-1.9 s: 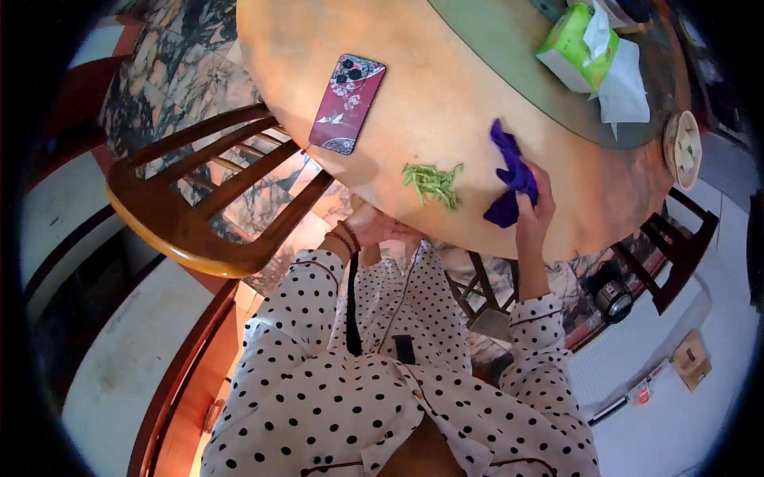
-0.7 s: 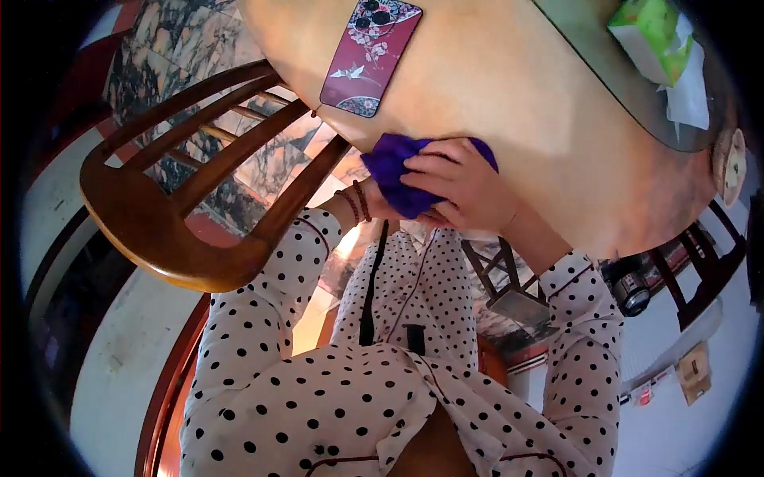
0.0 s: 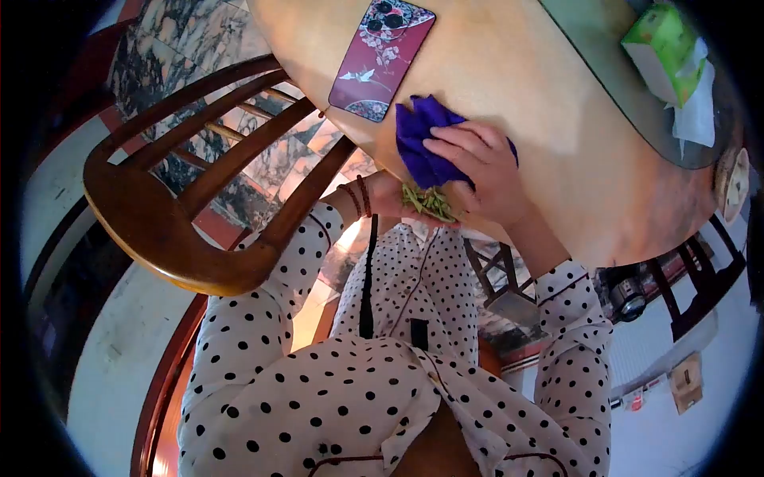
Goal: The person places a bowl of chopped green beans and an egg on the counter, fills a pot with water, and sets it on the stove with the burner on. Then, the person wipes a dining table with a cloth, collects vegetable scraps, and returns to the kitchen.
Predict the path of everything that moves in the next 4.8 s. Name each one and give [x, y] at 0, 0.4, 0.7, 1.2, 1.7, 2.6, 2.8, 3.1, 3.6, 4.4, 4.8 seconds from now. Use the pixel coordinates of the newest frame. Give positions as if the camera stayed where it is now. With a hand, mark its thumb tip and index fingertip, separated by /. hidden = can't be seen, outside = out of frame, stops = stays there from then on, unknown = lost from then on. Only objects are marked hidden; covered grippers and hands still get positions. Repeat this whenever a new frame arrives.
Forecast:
purple cloth: [430, 141] [403, 183] [398, 195] [459, 149] [653, 219] [498, 149] [466, 151] [436, 165] [405, 186] [508, 34] [384, 155]
green bean scraps: [427, 203] [424, 199] [421, 197] [417, 193] [415, 185] [425, 180] [423, 183] hidden hidden [410, 179] [405, 172]
left hand: [429, 153]/[460, 185] [416, 154]/[449, 182] [417, 157]/[448, 182] [420, 154]/[447, 175] [428, 148]/[456, 160] [432, 140]/[460, 161] [432, 142]/[458, 161] [431, 151]/[451, 161] [427, 152]/[445, 163] [420, 148]/[439, 159] [414, 152]/[434, 161]
right hand: [464, 176]/[439, 143] [436, 211]/[416, 187] [431, 226]/[410, 204] [460, 175]/[467, 143] [655, 230]/[664, 226] [487, 188]/[497, 152] [468, 189]/[471, 155] [451, 198]/[447, 168] [441, 214]/[430, 187] [514, 67]/[506, 31] [413, 195]/[396, 161]

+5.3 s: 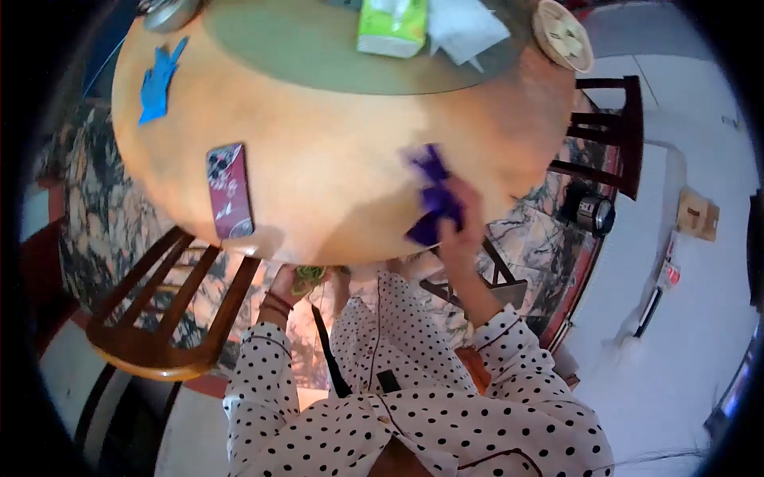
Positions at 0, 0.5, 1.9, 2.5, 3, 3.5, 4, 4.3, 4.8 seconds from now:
purple cloth: [436, 197] [539, 83] [259, 355] outside hidden hidden hidden hidden hidden
green bean scraps: [308, 278] [307, 295] [292, 380] outside outside outside outside outside outside
left hand: [303, 252]/[319, 246] [294, 265]/[312, 263] [273, 380]/[283, 379] outside outside outside outside outside outside
right hand: [450, 221]/[453, 188] [534, 84]/[541, 67] [317, 334]/[287, 318] [332, 462]/[329, 460] [322, 433]/[323, 432] outside/[287, 476] outside outside outside

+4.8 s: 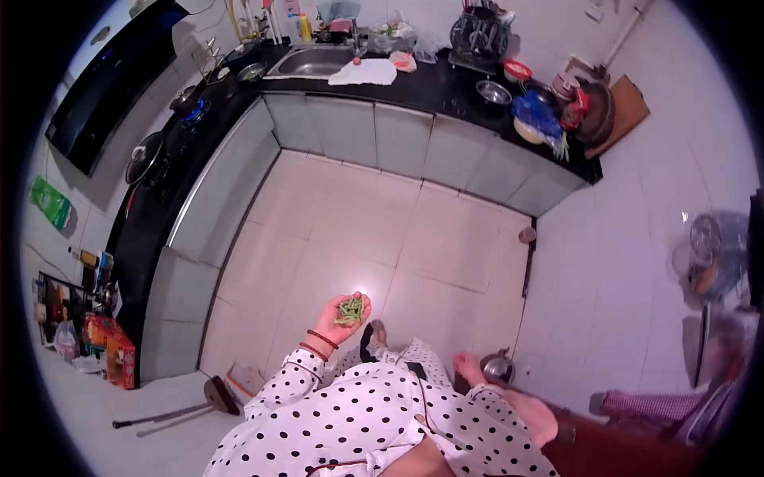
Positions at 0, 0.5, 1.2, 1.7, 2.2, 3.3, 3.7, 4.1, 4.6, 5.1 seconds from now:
green bean scraps: [350, 311] [355, 166] [385, 23] [399, 28] [399, 28] hidden hidden hidden hidden hidden
pink hand towel: [532, 417] [532, 417] [532, 417] [532, 417] [532, 417] [532, 417] [532, 417] [532, 417] [560, 365] [554, 369]
left hand: [350, 299]/[356, 298] [355, 149]/[360, 146] [384, 18]/[388, 18] [394, 13]/[397, 19] [405, 10]/[404, 10] [452, 63]/[457, 61] [515, 173]/[511, 180] [566, 341]/[570, 342] [578, 337]/[565, 334] [541, 344]/[539, 353]
right hand: [455, 358]/[455, 361] [461, 273]/[463, 275] [444, 174]/[442, 177] [420, 155]/[418, 157] [416, 160]/[416, 165] [415, 195]/[414, 197] [404, 252]/[401, 253] [418, 279]/[418, 280] [516, 339]/[516, 345] [560, 369]/[564, 362]

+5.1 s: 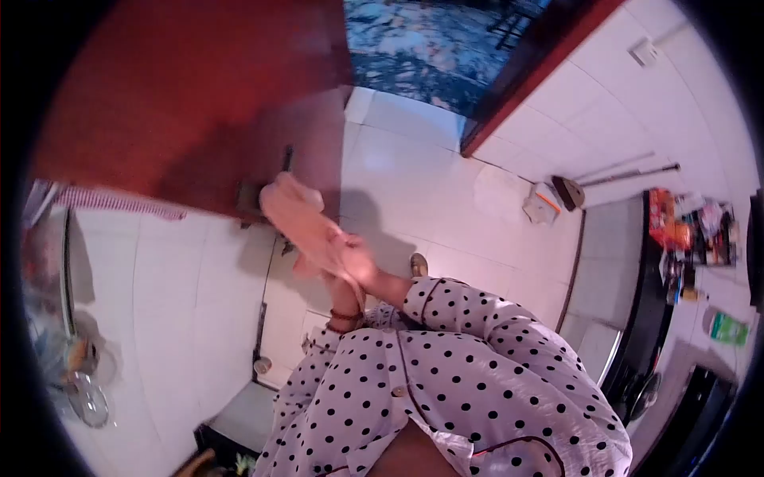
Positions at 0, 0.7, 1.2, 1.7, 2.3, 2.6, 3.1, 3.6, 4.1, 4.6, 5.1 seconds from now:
pink hand towel: [304, 224] [296, 210] [308, 194] [326, 170] [385, 164] hidden hidden hidden hidden hidden hidden
left hand: [329, 259]/[326, 247] [302, 226]/[312, 216] [296, 189]/[313, 181] [335, 175]/[344, 171] [441, 207]/[435, 205] [490, 228]/[485, 227] [516, 244]/[511, 245] [526, 242]/[522, 245] [523, 246]/[518, 249] [522, 246]/[519, 250] [526, 251]/[523, 255]
right hand: [329, 233]/[320, 240] [346, 242]/[340, 243] [478, 275]/[472, 276] [511, 308]/[507, 308] [516, 386]/[511, 384] [494, 390]/[491, 388] [482, 381]/[478, 381] [492, 374]/[489, 373] [485, 375]/[482, 375] stops

